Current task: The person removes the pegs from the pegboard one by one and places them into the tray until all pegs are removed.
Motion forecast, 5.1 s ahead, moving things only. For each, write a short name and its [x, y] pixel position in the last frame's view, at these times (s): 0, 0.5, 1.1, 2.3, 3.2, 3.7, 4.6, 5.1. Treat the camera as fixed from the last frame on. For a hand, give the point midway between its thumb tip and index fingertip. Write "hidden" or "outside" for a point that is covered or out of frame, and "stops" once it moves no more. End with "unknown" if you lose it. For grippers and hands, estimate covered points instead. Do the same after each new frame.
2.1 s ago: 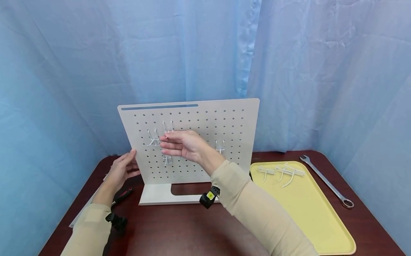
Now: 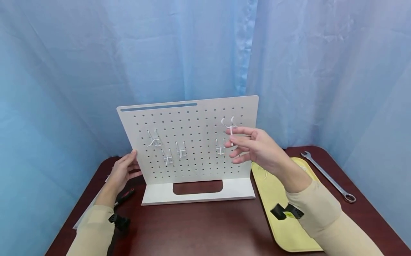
white pegboard hook: [230, 126] [261, 144] [271, 171] [269, 181] stops
right hand: [231, 136] [263, 153] [273, 180] [272, 184] [276, 184] [273, 178] [240, 172] [211, 163]

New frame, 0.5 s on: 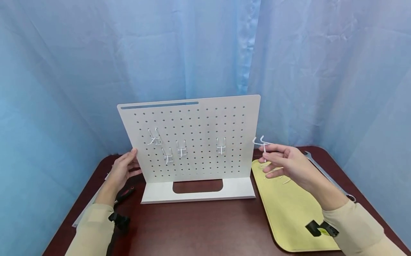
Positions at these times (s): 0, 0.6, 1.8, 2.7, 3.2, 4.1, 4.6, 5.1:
white pegboard hook: [263, 144] [271, 171] [269, 181] stops
right hand: [264, 153] [274, 181] [272, 184] [276, 184] [273, 179] [241, 172] [211, 162] [192, 152]

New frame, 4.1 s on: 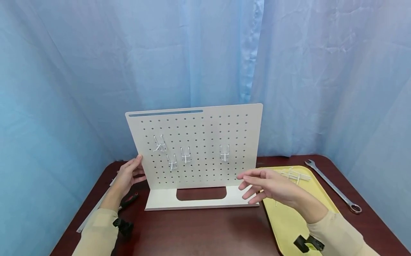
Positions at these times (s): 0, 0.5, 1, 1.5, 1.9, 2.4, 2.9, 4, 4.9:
right hand: [244, 179] [215, 168] [196, 158] [174, 148] [163, 147] [157, 147] stops

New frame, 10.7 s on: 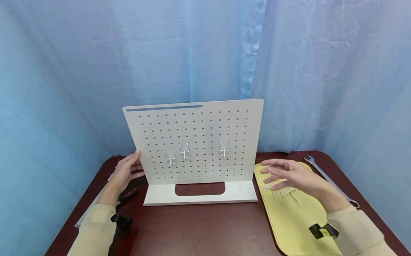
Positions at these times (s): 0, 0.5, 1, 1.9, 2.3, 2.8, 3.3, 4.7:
white pegboard hook: [224, 150] [224, 150] [224, 150] [224, 149] [224, 148] [224, 148] [223, 147] [235, 145]
right hand: [268, 166] [237, 156] [225, 152] [221, 152] [221, 152] [221, 152] [221, 153] [233, 153]

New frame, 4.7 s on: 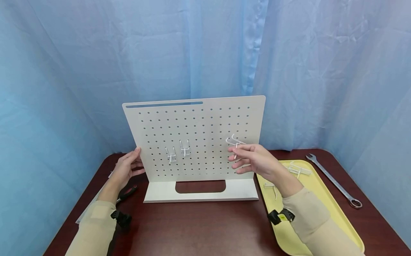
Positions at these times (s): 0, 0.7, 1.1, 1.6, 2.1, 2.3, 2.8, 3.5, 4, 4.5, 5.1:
white pegboard hook: [236, 143] [270, 148] [289, 155] [307, 171] [312, 184] [311, 185] [308, 186] [305, 188] hidden hidden [307, 189]
right hand: [234, 150] [266, 158] [285, 164] [303, 176] [307, 191] [307, 192] [306, 193] [310, 193] [298, 187] [266, 180] [220, 165]

